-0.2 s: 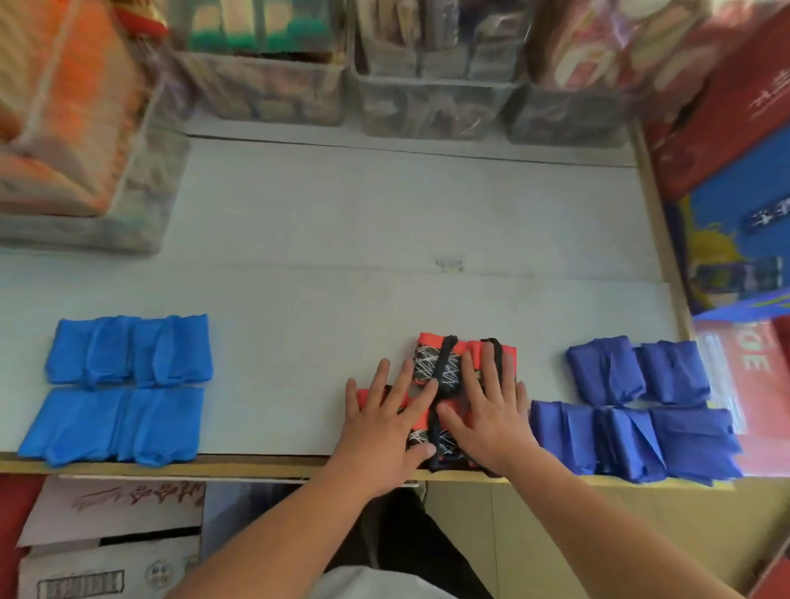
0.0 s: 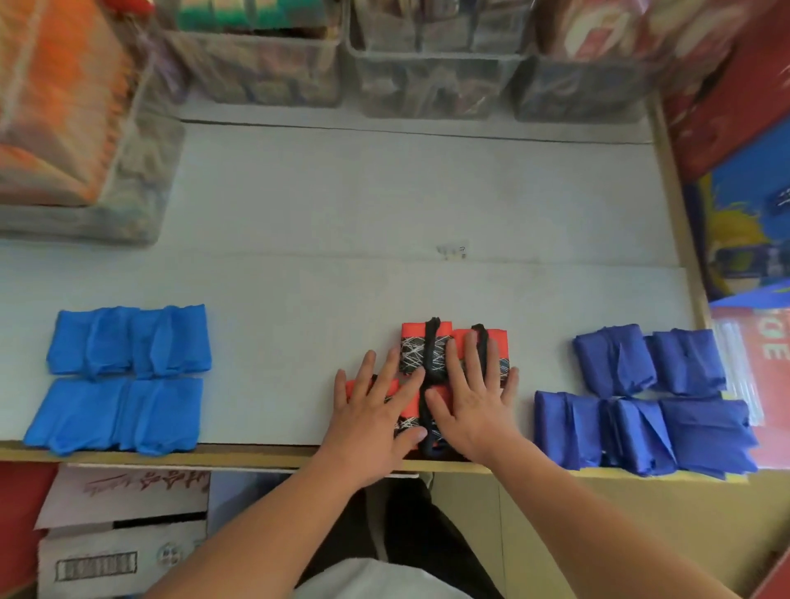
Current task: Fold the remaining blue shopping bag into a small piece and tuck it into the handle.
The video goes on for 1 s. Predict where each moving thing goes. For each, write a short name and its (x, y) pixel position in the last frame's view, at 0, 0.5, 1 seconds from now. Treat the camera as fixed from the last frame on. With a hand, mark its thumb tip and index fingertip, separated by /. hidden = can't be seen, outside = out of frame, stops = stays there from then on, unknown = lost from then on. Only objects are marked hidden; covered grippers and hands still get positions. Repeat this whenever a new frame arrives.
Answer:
left hand: (425, 423)/(421, 364) (498, 427)/(504, 383) (568, 470)/(562, 427)
right hand: (433, 388)/(454, 337) (554, 432)/(562, 405) (621, 458)/(638, 422)

